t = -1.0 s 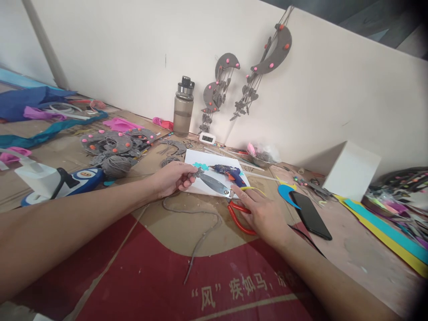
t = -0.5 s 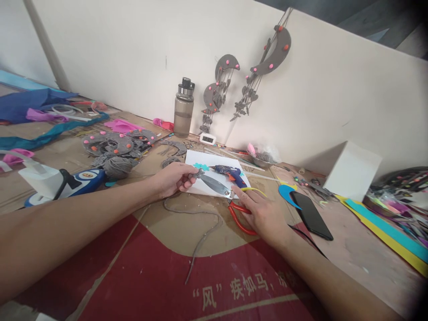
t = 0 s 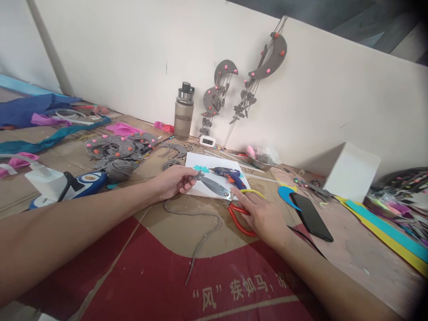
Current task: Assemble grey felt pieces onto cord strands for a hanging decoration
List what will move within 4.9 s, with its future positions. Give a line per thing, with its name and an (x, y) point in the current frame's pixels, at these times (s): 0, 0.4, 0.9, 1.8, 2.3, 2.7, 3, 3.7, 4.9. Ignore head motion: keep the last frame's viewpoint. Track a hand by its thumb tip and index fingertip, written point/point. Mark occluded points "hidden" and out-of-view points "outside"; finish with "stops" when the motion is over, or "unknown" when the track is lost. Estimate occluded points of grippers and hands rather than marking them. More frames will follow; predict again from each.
large scissors with red and yellow handles: (230, 197) (233, 196) (238, 203) (251, 212) stops
small grey felt piece: (200, 175) (198, 172) (195, 166) (208, 181) (208, 183) (208, 184) (207, 184) (206, 185) (207, 188)
left hand: (198, 173)/(195, 179) (197, 171)/(197, 177) (199, 173)/(195, 173) (207, 183)/(205, 184) (206, 186)/(203, 187) (206, 187)/(203, 190) (207, 184)/(205, 190) (208, 182)/(204, 192) (209, 184)/(204, 196)
right hand: (243, 209)/(232, 189) (240, 208)/(234, 189) (248, 214)/(239, 199) (211, 182)/(213, 185) (213, 183)/(215, 180) (212, 185)/(211, 187) (212, 186)/(211, 191) (210, 187)/(209, 193) (210, 188)/(209, 198)

